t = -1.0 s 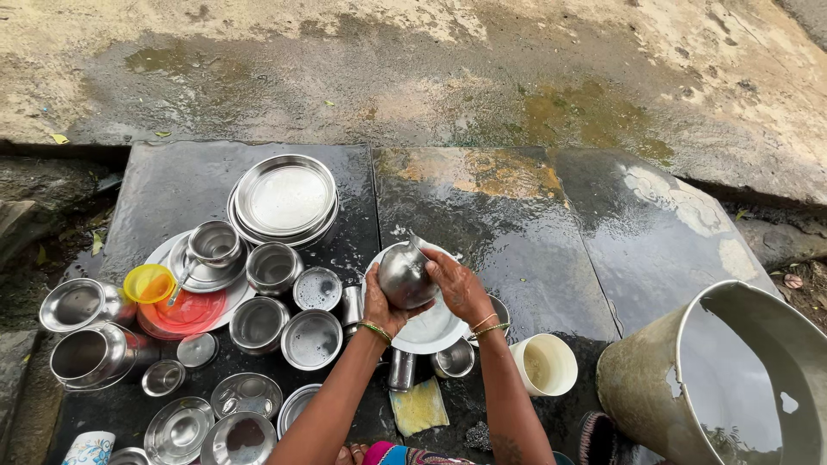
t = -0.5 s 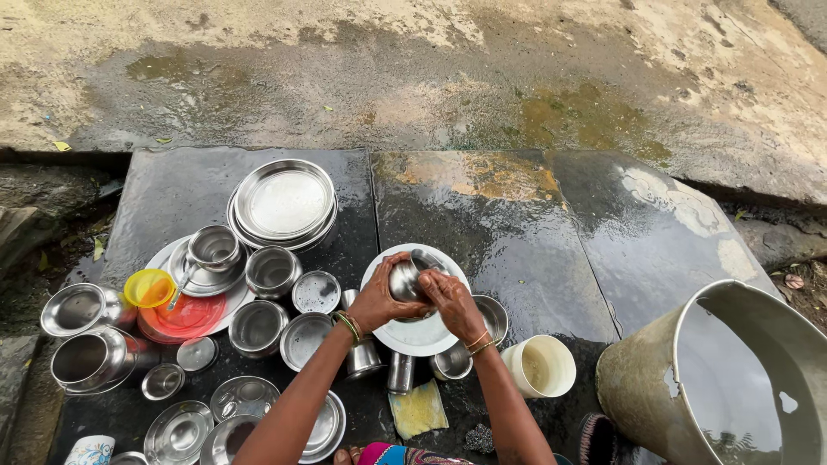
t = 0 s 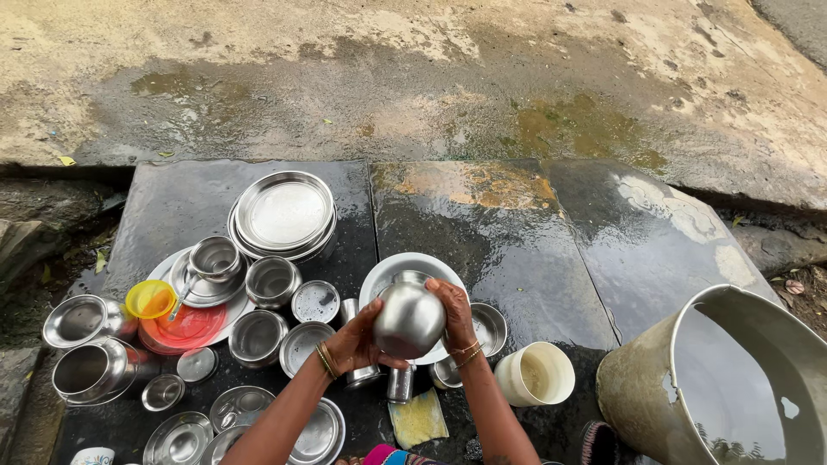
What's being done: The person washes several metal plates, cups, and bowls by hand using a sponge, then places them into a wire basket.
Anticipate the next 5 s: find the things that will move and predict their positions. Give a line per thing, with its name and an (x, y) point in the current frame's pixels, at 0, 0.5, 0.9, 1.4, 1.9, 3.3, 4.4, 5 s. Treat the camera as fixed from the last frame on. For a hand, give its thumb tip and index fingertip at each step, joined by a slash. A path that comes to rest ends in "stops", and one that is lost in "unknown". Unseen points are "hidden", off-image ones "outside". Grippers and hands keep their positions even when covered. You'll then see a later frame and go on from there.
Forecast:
round steel pot: (408, 318) (410, 303) (607, 340) (737, 425) (691, 365) (430, 310) (421, 298) (398, 366)
left hand: (379, 306)/(410, 310) (372, 295)/(394, 335) (358, 316)/(368, 329) (294, 303)/(308, 314) (323, 328)/(325, 324) (419, 306)/(417, 300) (170, 449)/(156, 444) outside
right hand: (416, 292)/(415, 305) (425, 299)/(415, 293) (655, 344)/(637, 329) (673, 375)/(691, 375) (672, 351)/(693, 354) (455, 304)/(438, 296) (451, 265)/(428, 257) (409, 320)/(394, 321)

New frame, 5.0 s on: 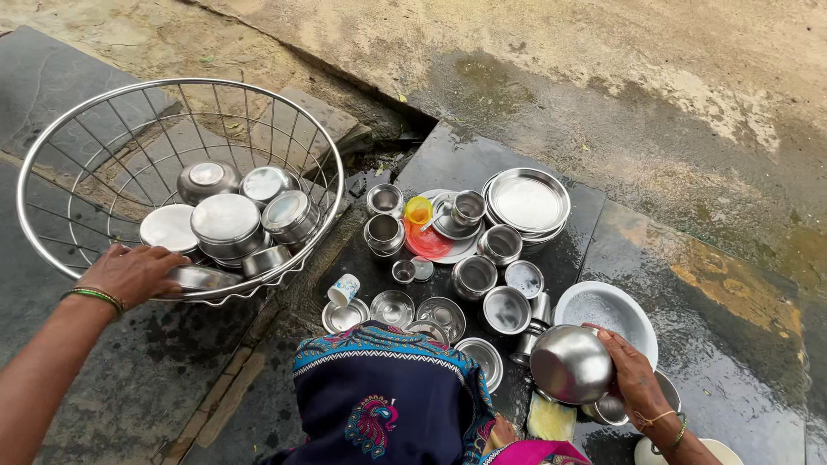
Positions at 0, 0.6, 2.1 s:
round steel pot: (571, 364) (567, 355) (523, 285)
deep-rimmed steel plate: (181, 278) (163, 256) (360, 192)
left hand: (185, 284)/(187, 260) (160, 252)/(171, 238) (429, 250)/(453, 228)
right hand: (606, 332)/(584, 327) (605, 326)/(583, 321) (503, 315)/(475, 286)

